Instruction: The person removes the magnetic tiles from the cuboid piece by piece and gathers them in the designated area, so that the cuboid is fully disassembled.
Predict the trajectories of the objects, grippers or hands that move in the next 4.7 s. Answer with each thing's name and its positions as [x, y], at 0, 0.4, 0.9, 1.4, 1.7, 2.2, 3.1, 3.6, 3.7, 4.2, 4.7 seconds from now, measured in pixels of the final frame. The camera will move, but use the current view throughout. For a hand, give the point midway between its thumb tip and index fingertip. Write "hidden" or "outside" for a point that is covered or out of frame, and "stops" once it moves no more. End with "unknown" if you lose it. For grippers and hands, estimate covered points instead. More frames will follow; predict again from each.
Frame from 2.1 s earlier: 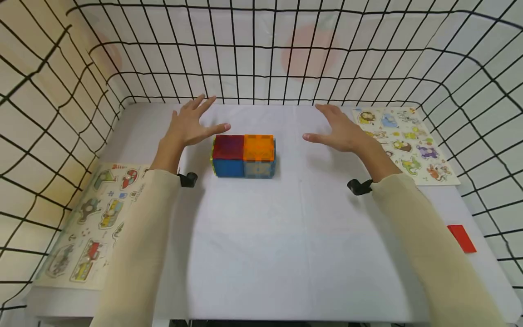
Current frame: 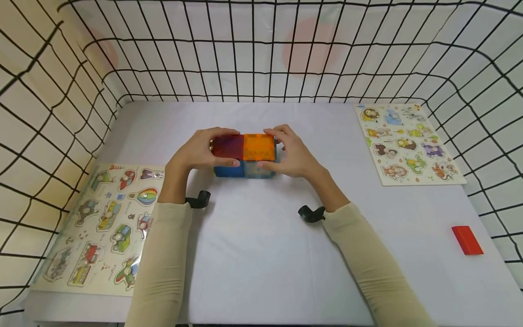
orange square magnetic tile: [259, 146] [260, 146] [260, 148] [260, 148] [267, 145] [267, 144] [291, 126] stops
right hand: [265, 148] [262, 148] [262, 150] [263, 150] [269, 147] [271, 145] [293, 127] stops

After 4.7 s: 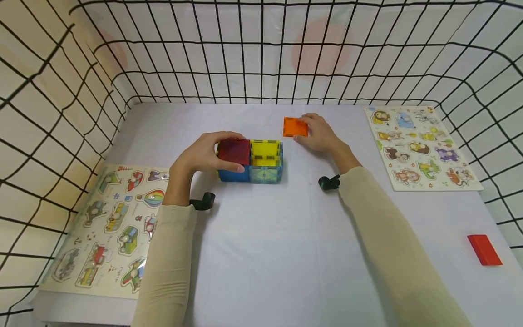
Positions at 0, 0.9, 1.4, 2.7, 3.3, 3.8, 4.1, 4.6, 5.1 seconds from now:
light blue square magnetic tile: [281, 161] [281, 161] [281, 161] [281, 161] [281, 161] [282, 161] [283, 160] [287, 157] [300, 149]
right hand: [299, 128] [300, 128] [298, 137] [286, 155] [283, 158] [285, 161] [286, 160] [288, 157] [301, 149]

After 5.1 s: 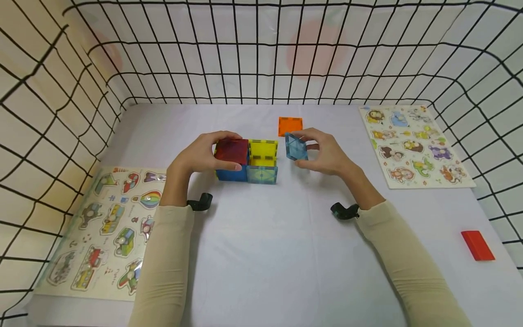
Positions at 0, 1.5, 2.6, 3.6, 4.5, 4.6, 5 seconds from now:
light blue square magnetic tile: [296, 148] [322, 132] stops
right hand: [297, 148] [322, 133] [319, 127] [293, 151] [281, 161] [280, 162] [275, 165]

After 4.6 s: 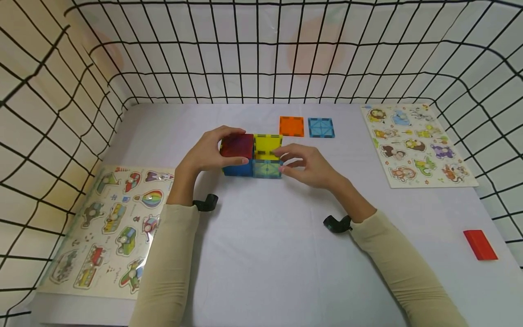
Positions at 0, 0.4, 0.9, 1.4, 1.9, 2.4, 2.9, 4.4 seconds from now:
light blue square magnetic tile: [267, 169] [267, 169] [268, 169] [271, 167] [293, 153] [317, 140] [342, 127] [351, 126]
right hand: [280, 161] [275, 164] [276, 165] [280, 161] [300, 144] [324, 134] [350, 118] [359, 120]

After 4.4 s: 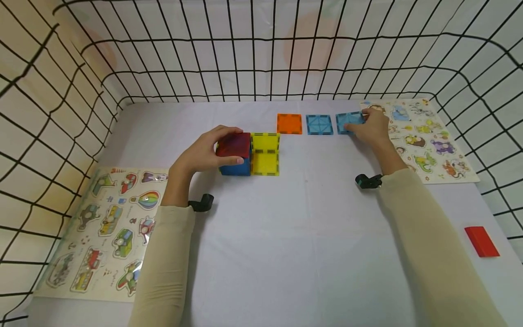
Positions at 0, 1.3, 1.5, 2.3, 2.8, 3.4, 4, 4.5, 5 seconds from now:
yellow square magnetic tile: [266, 142] [266, 142] [266, 142] [266, 142] [266, 142] [263, 146] [264, 147] [273, 141] [286, 140]
right hand: [358, 116] [333, 124] [316, 130] [283, 141] [277, 140] [268, 140] [269, 142] [280, 136] [291, 131]

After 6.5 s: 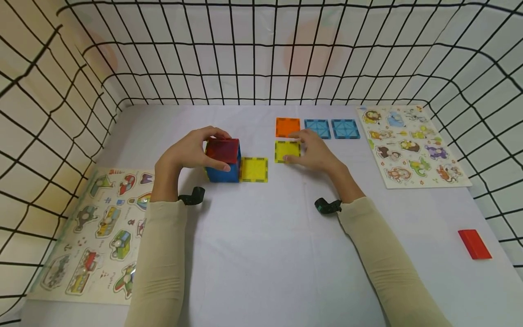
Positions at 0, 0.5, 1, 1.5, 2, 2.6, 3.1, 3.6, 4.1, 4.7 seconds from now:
yellow square magnetic tile: [255, 170] [255, 170] [255, 170] [255, 170] [255, 170] [255, 170] [255, 173] [259, 169] [269, 160] [297, 153]
right hand: [290, 148] [280, 151] [263, 161] [258, 164] [256, 168] [253, 170] [254, 172] [257, 169] [267, 160] [296, 153]

